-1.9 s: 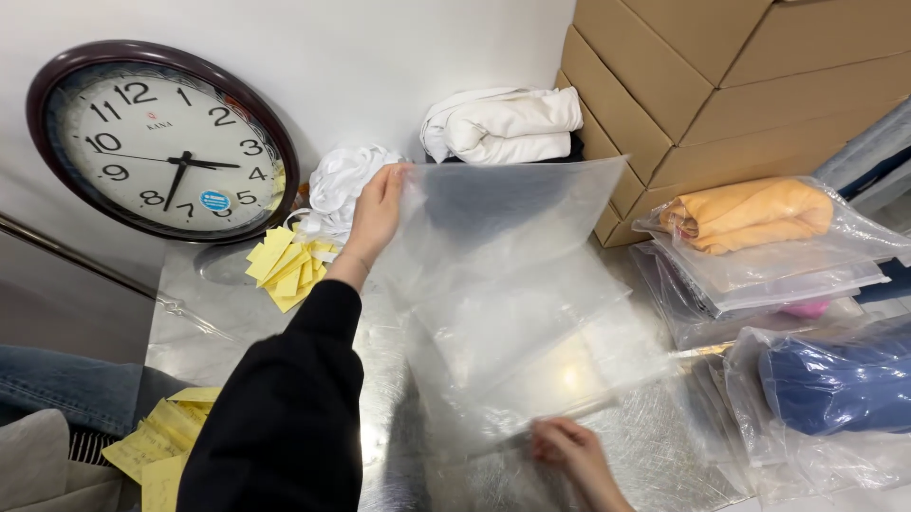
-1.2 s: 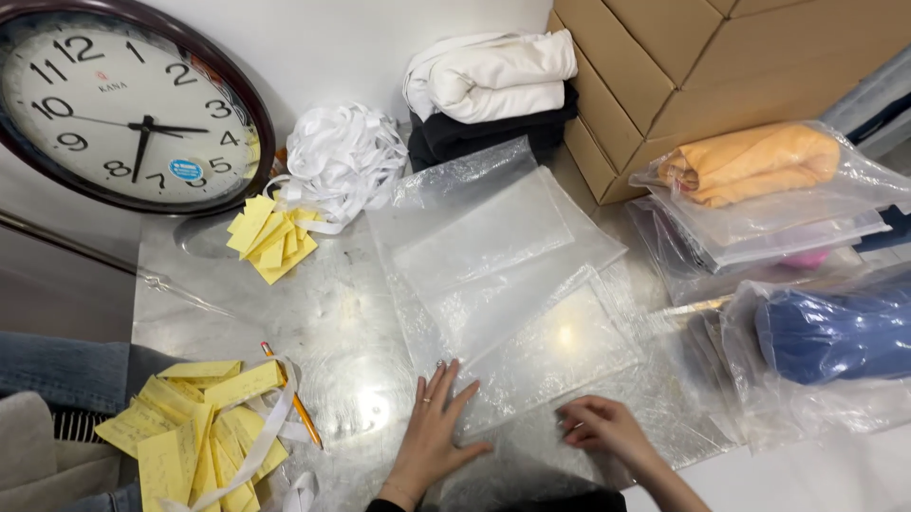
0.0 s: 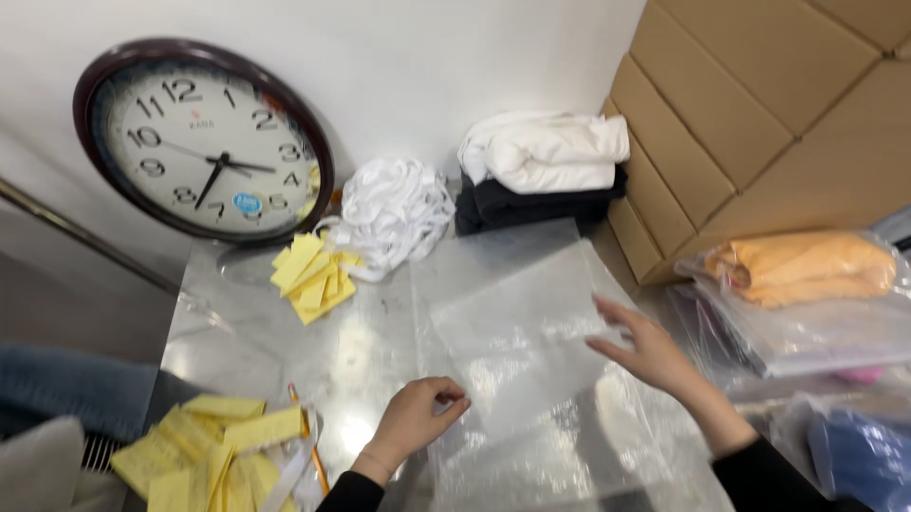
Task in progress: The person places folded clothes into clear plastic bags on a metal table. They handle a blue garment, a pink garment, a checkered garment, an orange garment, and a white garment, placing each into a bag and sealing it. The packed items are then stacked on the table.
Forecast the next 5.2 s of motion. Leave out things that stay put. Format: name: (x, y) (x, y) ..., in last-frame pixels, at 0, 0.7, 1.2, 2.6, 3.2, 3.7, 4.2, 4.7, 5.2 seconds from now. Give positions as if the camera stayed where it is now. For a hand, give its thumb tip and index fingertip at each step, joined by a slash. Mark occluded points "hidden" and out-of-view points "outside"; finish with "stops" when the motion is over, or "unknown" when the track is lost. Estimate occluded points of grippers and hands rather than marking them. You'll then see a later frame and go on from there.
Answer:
large clear plastic bag: (534, 363) (534, 363) (534, 363) (534, 363) (519, 344) (553, 357) (533, 353) (546, 330) (544, 360)
rolled cream-white garment: (558, 152) (554, 148) (527, 251) (702, 475) (685, 507) outside (560, 386) (567, 349) (524, 299)
left hand: (468, 405)/(463, 408) (472, 296)/(476, 293) (503, 276)/(499, 250) (652, 495)/(646, 459) (532, 492)/(528, 481) (615, 435)/(610, 429) (627, 498)/(624, 493) (469, 447)/(462, 409) (462, 505)/(488, 489)
right hand: (591, 343)/(594, 300) (563, 166)/(558, 139) (561, 289)/(572, 239) (695, 440)/(677, 422) (691, 457)/(666, 445) (647, 477)/(649, 476) (580, 354)/(566, 375) (585, 344)/(564, 333) (528, 289)/(503, 285)

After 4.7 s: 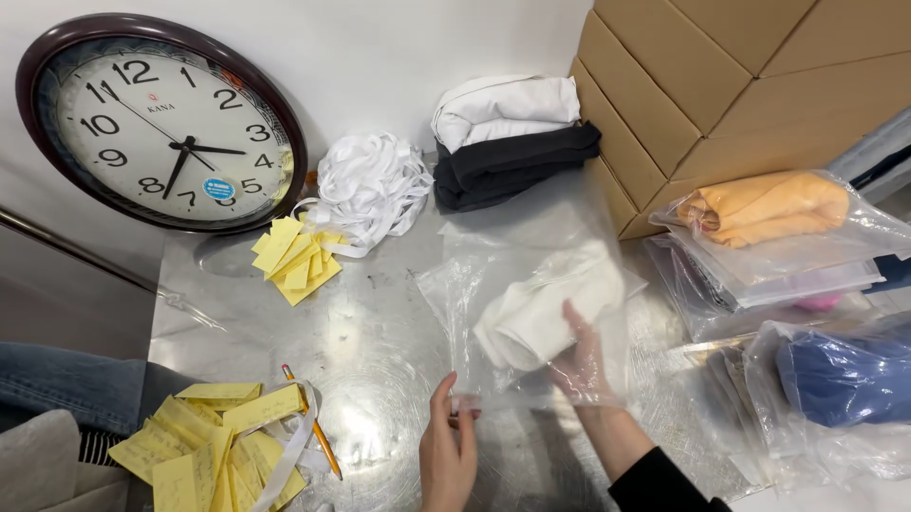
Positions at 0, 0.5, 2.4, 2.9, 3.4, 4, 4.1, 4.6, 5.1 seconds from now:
large clear plastic bag: (530, 294) (529, 321) hidden (518, 366) (523, 371) (509, 356) (507, 350) (512, 353) (518, 367)
rolled cream-white garment: (549, 306) (506, 263) (470, 246) (482, 276) stops
left hand: (464, 409)/(454, 375) (460, 461)/(484, 443) unknown
right hand: (567, 301)/(547, 294) (509, 255)/(485, 254) (481, 246)/(499, 249) (641, 496)/(651, 463) (655, 451)/(682, 478) (519, 356)/(507, 329) (522, 355)/(510, 326) (587, 370)/(582, 329) (638, 449)/(657, 458)

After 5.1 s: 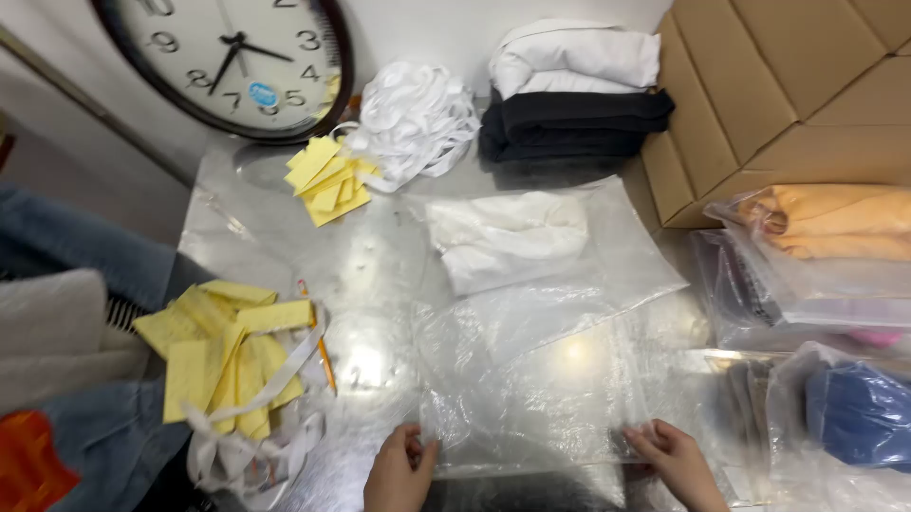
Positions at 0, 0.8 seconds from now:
left hand: (434, 442)/(420, 431) (405, 470)/(405, 472)
right hand: (627, 433)/(643, 446) (422, 275)/(400, 258)

